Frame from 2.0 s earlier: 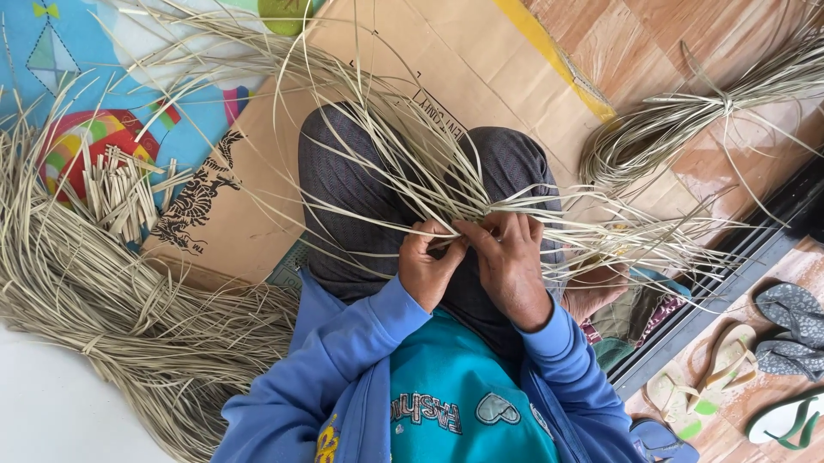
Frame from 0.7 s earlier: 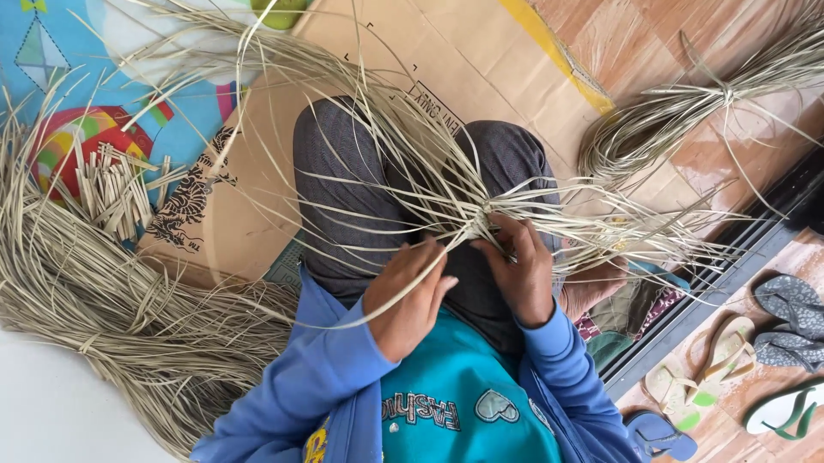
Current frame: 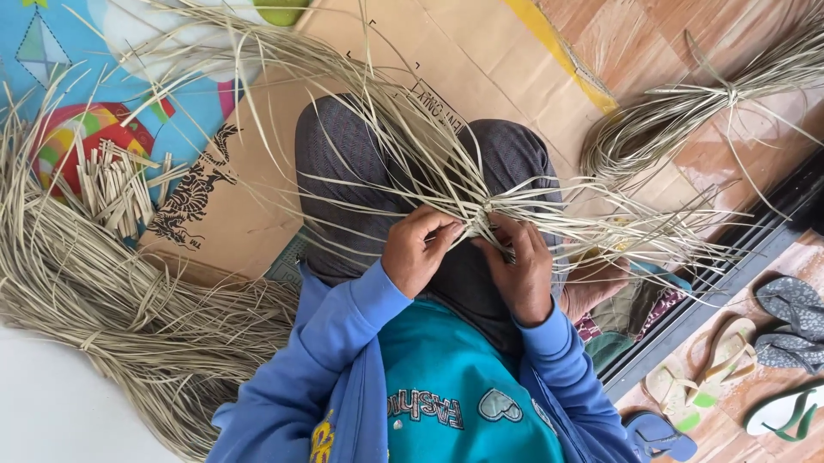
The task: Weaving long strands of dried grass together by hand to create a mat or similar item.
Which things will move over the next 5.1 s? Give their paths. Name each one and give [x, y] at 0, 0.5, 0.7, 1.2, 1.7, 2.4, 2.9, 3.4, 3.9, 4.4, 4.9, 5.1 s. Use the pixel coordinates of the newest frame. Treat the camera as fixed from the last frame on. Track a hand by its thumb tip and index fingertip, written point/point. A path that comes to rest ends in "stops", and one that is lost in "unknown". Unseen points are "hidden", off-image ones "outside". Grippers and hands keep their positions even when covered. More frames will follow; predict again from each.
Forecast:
right hand: [474, 239]/[492, 214] [482, 234]/[487, 223] [496, 225]/[478, 226] [457, 222]/[465, 213] [464, 206]/[477, 208] [459, 212]/[477, 213] [466, 211]/[478, 214] [466, 213]/[475, 217] [461, 211]/[474, 215] [459, 214]/[476, 217] [476, 232]/[475, 225] [478, 230]/[479, 225]

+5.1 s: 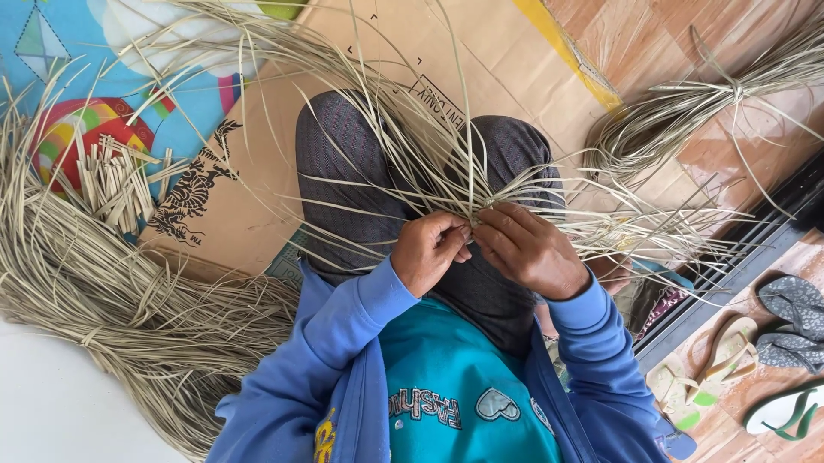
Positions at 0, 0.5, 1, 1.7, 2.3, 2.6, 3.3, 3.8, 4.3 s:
left hand: [465, 230]/[471, 232] [461, 228]/[470, 230] [460, 230]/[467, 232] [460, 228]/[466, 230] [466, 230]/[464, 234] [466, 233]/[461, 237] [467, 237]/[461, 244] stops
right hand: [480, 232]/[481, 227] [475, 229]/[479, 228] [480, 228]/[480, 228] [478, 221]/[480, 217] [487, 256]/[482, 259] [587, 248]/[590, 252] [484, 243]/[490, 240] [488, 230]/[490, 226] [455, 247]/[455, 247]

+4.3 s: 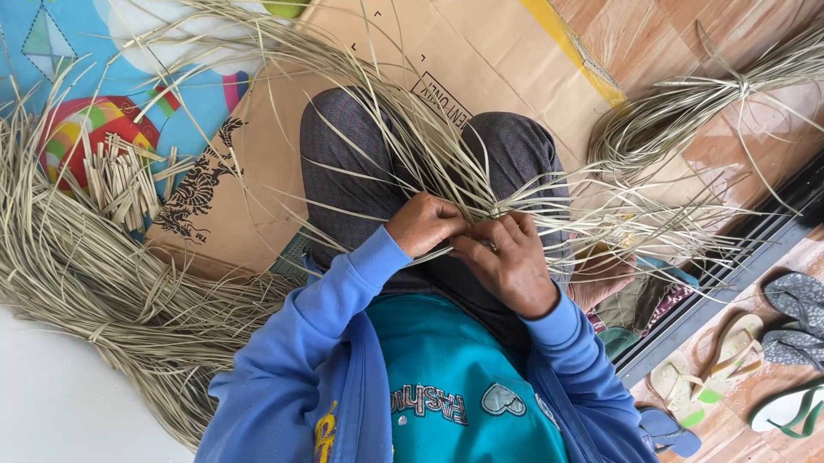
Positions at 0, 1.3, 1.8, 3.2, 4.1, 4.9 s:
right hand: [457, 243]/[457, 242] [508, 243]/[512, 243] [632, 283]/[703, 269] [504, 231]/[506, 227] [489, 228]/[483, 219] [499, 224]/[482, 217]

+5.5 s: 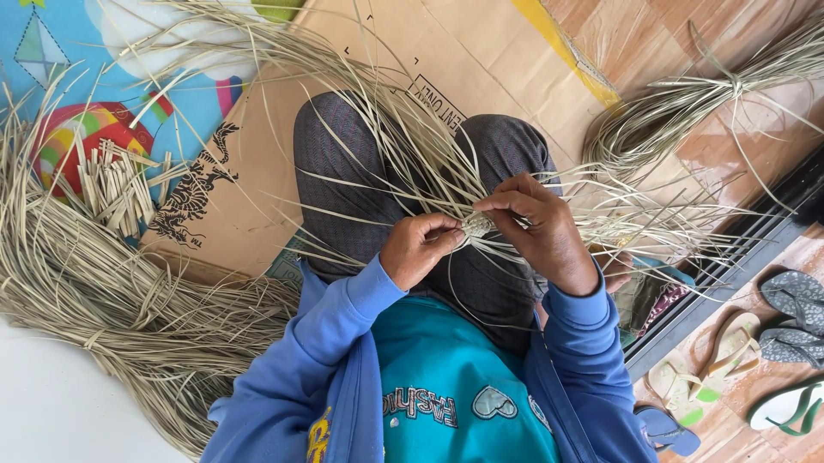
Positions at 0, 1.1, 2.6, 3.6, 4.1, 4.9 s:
right hand: [488, 211]/[479, 207] [489, 222]/[478, 216] [496, 241]/[485, 235] [493, 267]/[485, 257] [479, 251]/[493, 238] [440, 180]/[447, 174]

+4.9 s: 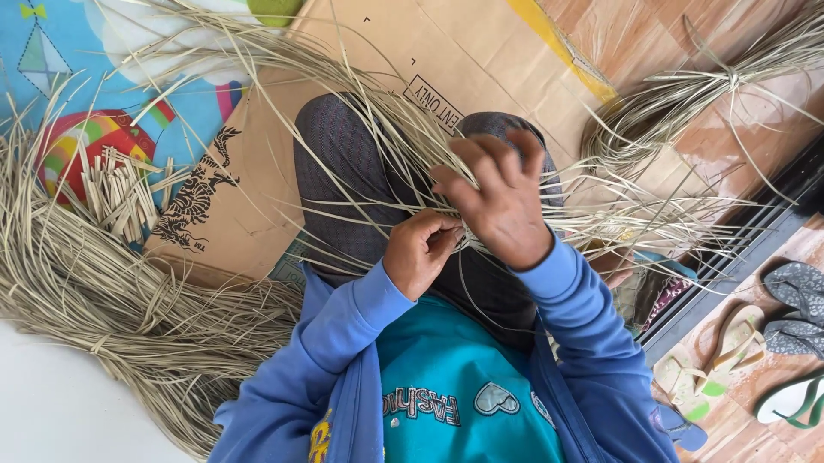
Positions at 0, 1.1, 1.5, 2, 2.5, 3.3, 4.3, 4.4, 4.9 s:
right hand: [436, 181]/[442, 174] [468, 247]/[474, 241] [482, 229]/[490, 231] [489, 224]/[495, 224] [477, 207]/[480, 198] [496, 231]/[494, 225] [486, 233]/[483, 228] [486, 233]/[483, 229] [467, 272]/[484, 272]

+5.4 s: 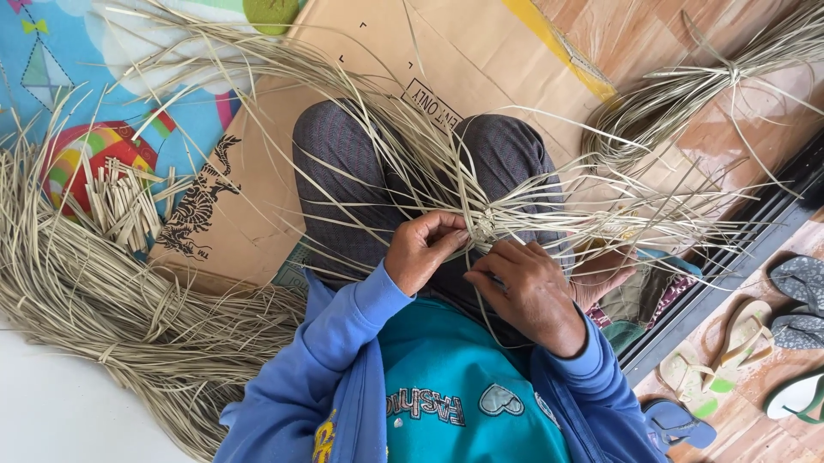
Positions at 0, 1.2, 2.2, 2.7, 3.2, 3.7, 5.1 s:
partly woven bunch of dried grass strands: [482, 223] [476, 216] [468, 212] [476, 211] [470, 209] [475, 214] [476, 221]
left hand: [469, 235]/[471, 227] [464, 234]/[466, 216] stops
right hand: [469, 271]/[480, 274] [486, 249]/[487, 246] [463, 186]/[466, 195] [505, 173]/[497, 184] [457, 236]/[473, 236] [430, 270]/[433, 263] [582, 252]/[621, 230]

